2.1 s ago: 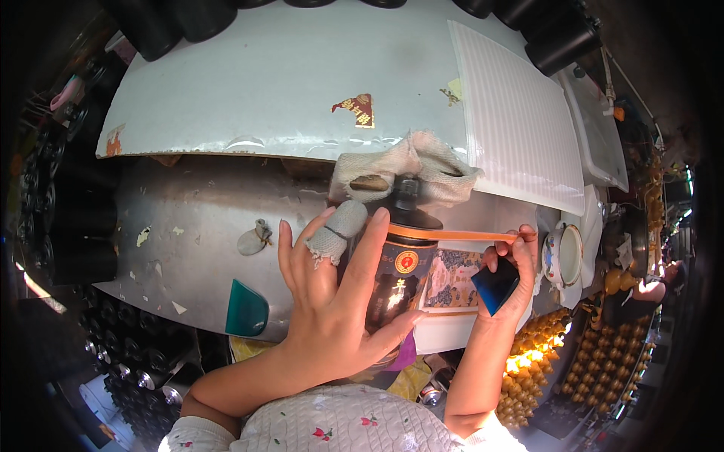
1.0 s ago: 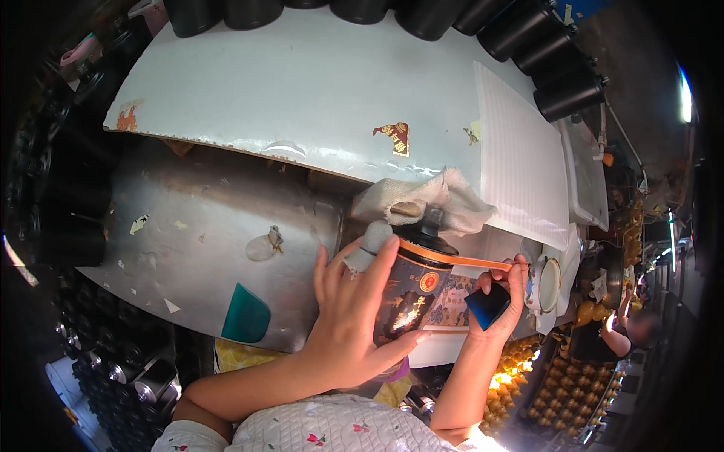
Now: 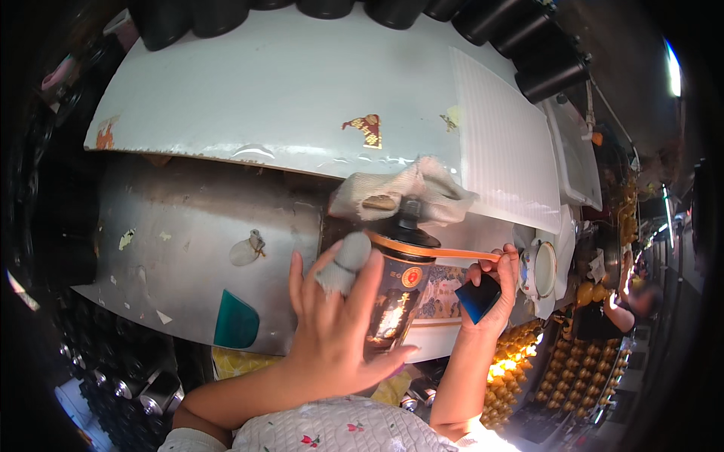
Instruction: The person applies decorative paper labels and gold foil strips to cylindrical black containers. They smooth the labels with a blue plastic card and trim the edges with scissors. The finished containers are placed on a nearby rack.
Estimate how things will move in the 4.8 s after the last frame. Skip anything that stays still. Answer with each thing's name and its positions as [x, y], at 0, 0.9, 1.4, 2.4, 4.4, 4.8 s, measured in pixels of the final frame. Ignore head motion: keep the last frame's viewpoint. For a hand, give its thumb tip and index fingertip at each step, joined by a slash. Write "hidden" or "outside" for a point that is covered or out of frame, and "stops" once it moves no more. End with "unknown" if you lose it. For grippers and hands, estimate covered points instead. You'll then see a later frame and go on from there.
black labelled bottle: [390, 288] [357, 293] [368, 293] [373, 291] [368, 291] [366, 291]
gold foil strip: [428, 252] [408, 248] [404, 245] [458, 272] [396, 244] [393, 244]
blue plastic card: [477, 297] [471, 297] [455, 304] [495, 335] [449, 279] [451, 276]
left hand: [411, 351]/[375, 255] [349, 362]/[340, 304] [384, 346]/[327, 242] [376, 333]/[347, 229] [378, 325]/[314, 219] [377, 320]/[336, 222]
right hand: [505, 255]/[507, 246] [493, 251]/[499, 247] [465, 250]/[480, 244] [487, 289]/[513, 266] [415, 258]/[428, 239] [415, 254]/[431, 244]

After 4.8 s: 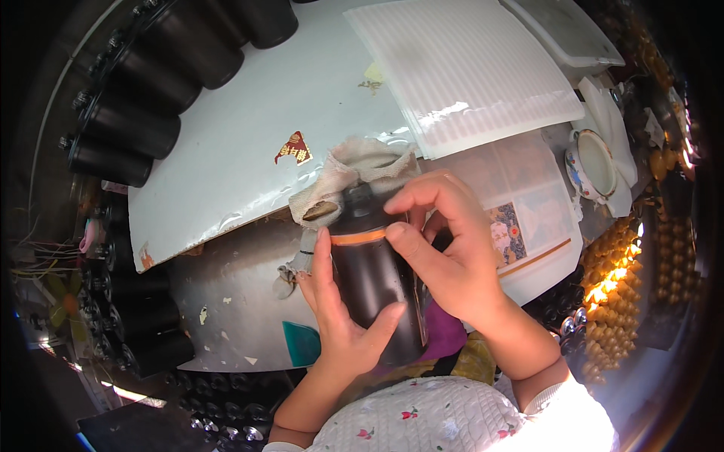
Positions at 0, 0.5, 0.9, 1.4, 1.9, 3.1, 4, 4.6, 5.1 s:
black labelled bottle: [374, 282] [377, 282] [375, 282] [379, 280] [385, 282] [392, 284] [361, 283] stops
gold foil strip: [359, 237] [358, 237] [351, 237] [368, 234] [370, 232] [382, 225] [338, 233] stops
blue plastic card: [440, 240] [434, 240] [425, 239] [425, 275] [439, 249] [432, 229] [415, 220] [422, 217] [419, 215]
left hand: [401, 304]/[319, 236] [401, 305]/[332, 235] [400, 303]/[315, 236] [394, 306]/[325, 243] [394, 301]/[348, 236] [388, 300]/[382, 236] [396, 351]/[388, 328] [399, 351]/[356, 315] [386, 346]/[353, 314]
right hand: [391, 235]/[398, 218] [381, 236]/[383, 223] [376, 234]/[380, 220] [411, 215]/[400, 193] [398, 239]/[391, 212] [402, 213]/[386, 203] [414, 229]/[423, 188] [420, 222]/[431, 184] [418, 225]/[427, 186]

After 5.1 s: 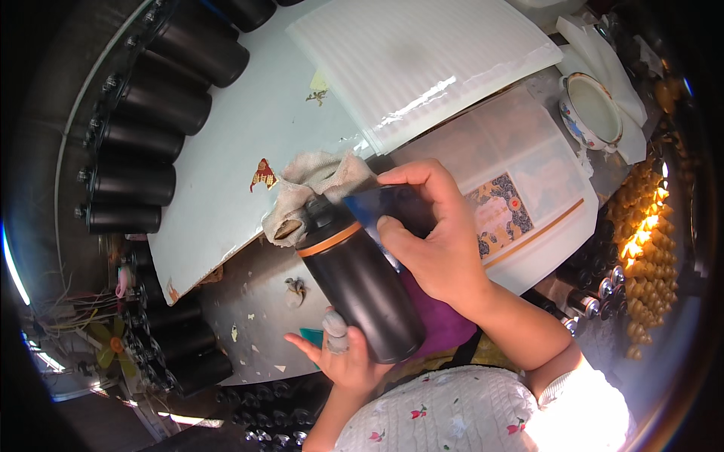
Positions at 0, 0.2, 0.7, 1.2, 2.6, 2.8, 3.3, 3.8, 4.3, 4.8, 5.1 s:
black labelled bottle: [362, 288] [361, 291] [361, 286] [380, 287] [354, 288] [347, 283] [345, 279] [359, 279] [374, 280] stops
gold foil strip: [331, 241] [328, 243] [337, 239] [317, 251] [324, 230] [314, 224] [307, 218] [323, 219] [329, 220] [323, 225] [323, 225]
gold foil strip: [532, 238] [532, 238] [532, 238] [532, 238] [532, 238] [532, 238] [528, 242] [553, 244] [554, 281] [470, 422] [433, 361]
blue plastic card: [387, 212] [381, 219] [415, 271] [404, 294] [519, 298] [536, 285] [563, 262] [575, 282] [581, 312] [508, 436] [534, 341]
left hand: [398, 341]/[353, 316] [395, 339]/[345, 312] [367, 344]/[293, 272] [364, 293]/[356, 229] [402, 354]/[312, 306] [379, 330]/[304, 303] [366, 325]/[310, 298] [383, 331]/[324, 300] [403, 325]/[341, 300] [482, 374]/[474, 365] [393, 376]/[377, 380]
right hand: [390, 222]/[389, 182] [389, 223]/[385, 184] [399, 228]/[400, 222] [388, 265]/[386, 245] [515, 249]/[507, 241] [555, 263]/[551, 234] [581, 232]/[586, 225] [602, 232]/[596, 230] [597, 267]/[608, 242] [525, 392]/[550, 396] [549, 294]/[560, 254]

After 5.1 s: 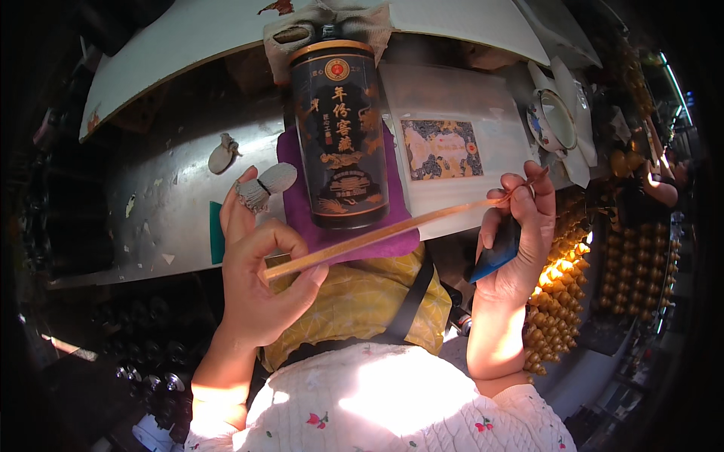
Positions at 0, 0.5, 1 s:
blue plastic card: [496, 253] [477, 255] [477, 251]
left hand: [325, 269]/[303, 270] [309, 237]/[299, 243] [308, 234]/[300, 240]
right hand: [520, 193]/[529, 164] [499, 202]/[504, 184] [493, 198]/[499, 181]

